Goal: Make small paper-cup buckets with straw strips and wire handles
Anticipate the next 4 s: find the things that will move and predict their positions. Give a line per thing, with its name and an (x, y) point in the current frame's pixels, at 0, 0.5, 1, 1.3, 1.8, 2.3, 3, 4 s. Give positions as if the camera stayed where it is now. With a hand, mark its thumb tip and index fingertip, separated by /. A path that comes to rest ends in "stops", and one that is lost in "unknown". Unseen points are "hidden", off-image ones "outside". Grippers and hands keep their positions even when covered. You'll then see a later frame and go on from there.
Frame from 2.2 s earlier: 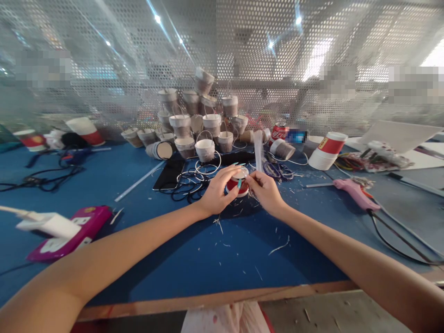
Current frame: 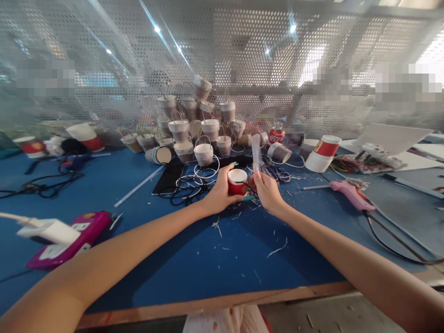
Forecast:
red and white paper cup: (237, 183) (226, 176) (228, 177) (226, 175) (228, 177) stops
pink hot glue gun: (351, 194) (357, 179) (363, 175) (310, 154) (267, 177) (264, 179) (264, 177) (266, 176)
black cord: (249, 187) (234, 180) (234, 181) (232, 178) (235, 181) stops
left hand: (245, 199)/(236, 165) (235, 183)/(224, 165) (235, 183)/(227, 168) (233, 181)/(226, 166) (236, 184)/(228, 169) stops
right hand: (254, 170)/(252, 185) (322, 182)/(335, 173) (354, 171)/(405, 172) (301, 158)/(300, 170) (260, 185)/(260, 193) (256, 187)/(260, 197) (256, 185)/(262, 197) (257, 183)/(262, 193)

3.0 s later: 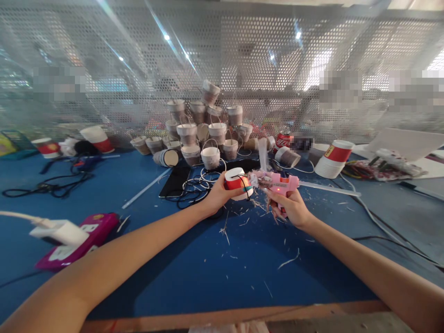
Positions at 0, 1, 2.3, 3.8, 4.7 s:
pink hot glue gun: (278, 183) (281, 182) (281, 180) (283, 180) (292, 168)
left hand: (245, 190)/(238, 174) (246, 189)/(238, 173) (247, 193)/(239, 174) (246, 200)/(241, 173) (247, 196)/(241, 175)
right hand: (266, 190)/(272, 203) (267, 189)/(272, 199) (268, 186)/(276, 199) (269, 186)/(278, 198) (287, 178)/(290, 178)

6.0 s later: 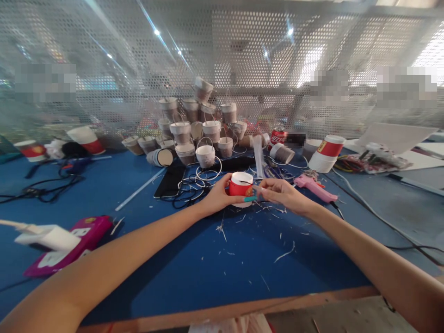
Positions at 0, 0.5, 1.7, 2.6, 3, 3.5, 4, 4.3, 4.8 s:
red and white paper cup: (241, 189) (243, 190) (246, 194) (248, 198) (249, 198) (243, 192) (240, 189) stops
left hand: (249, 199)/(243, 179) (248, 201)/(246, 181) (249, 208)/(250, 184) (248, 213)/(252, 187) (248, 214)/(253, 180) (246, 199)/(247, 180) (248, 199)/(242, 179) (248, 196)/(241, 178) (248, 194)/(240, 177)
right hand: (259, 191)/(261, 197) (266, 179)/(271, 193) (261, 176)/(267, 193) (262, 179)/(265, 193) (259, 178)/(266, 192) (265, 175)/(266, 193) (266, 180)/(270, 192) (267, 180)/(271, 191) (268, 177)/(271, 188)

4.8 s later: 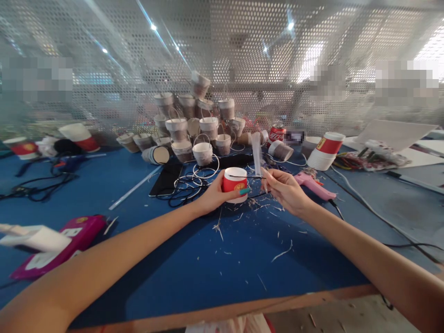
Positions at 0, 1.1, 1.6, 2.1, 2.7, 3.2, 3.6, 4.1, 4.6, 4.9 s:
red and white paper cup: (235, 185) (235, 181) (226, 175) (230, 177) (238, 183) (241, 187) (243, 189) (246, 192) stops
black cord: (253, 177) (253, 178) (243, 182) (248, 181) (254, 182) (256, 185) (257, 190) (257, 181) (257, 177) (257, 177)
left hand: (244, 193)/(237, 175) (244, 192)/(235, 170) (235, 183)/(222, 162) (242, 188)/(229, 164) (247, 200)/(241, 169) (248, 206)/(246, 173) (248, 207)/(247, 174) (245, 202)/(243, 167) (243, 197)/(247, 175) (243, 197)/(247, 170)
right hand: (265, 175)/(269, 186) (261, 174)/(263, 186) (257, 192)/(261, 201) (259, 180)/(263, 190) (263, 175)/(266, 185) (261, 177)/(264, 185) (258, 181)/(263, 188) (261, 175)/(266, 186) stops

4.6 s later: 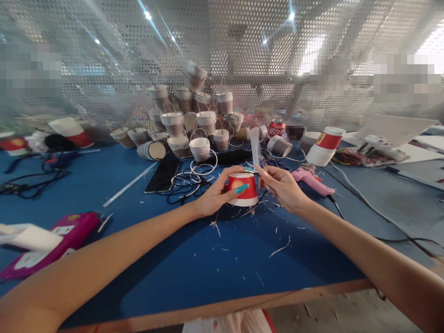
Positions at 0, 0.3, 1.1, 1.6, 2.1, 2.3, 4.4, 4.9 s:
red and white paper cup: (243, 189) (243, 189) (245, 192) (246, 194) (246, 192) (245, 189) (225, 172) (222, 174)
black cord: (255, 173) (255, 173) (257, 176) (257, 178) (258, 176) (260, 175) (239, 188) (233, 184)
left hand: (240, 193)/(244, 171) (241, 193)/(245, 166) (242, 195)/(248, 174) (242, 197)/(250, 176) (243, 197)/(248, 170) (243, 196)/(244, 166) (233, 182)/(223, 164) (230, 180)/(224, 164)
right hand: (258, 169)/(263, 183) (260, 168)/(264, 182) (258, 167)/(263, 180) (256, 168)/(261, 181) (260, 164)/(264, 179) (270, 160)/(267, 173) unknown

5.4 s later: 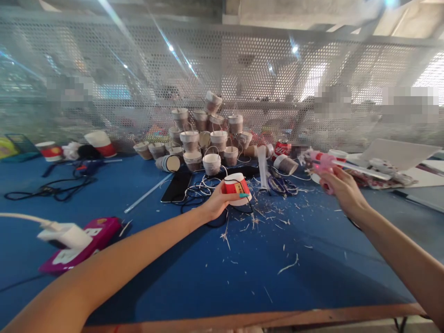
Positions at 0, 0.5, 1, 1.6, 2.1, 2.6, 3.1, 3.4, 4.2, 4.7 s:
pink hot glue gun: (324, 166) (286, 188) stops
right hand: (315, 172)/(321, 181) (275, 193)/(272, 199) (272, 198)/(271, 203) (272, 198)/(268, 201) (271, 198)/(267, 201) (270, 198)/(268, 203) stops

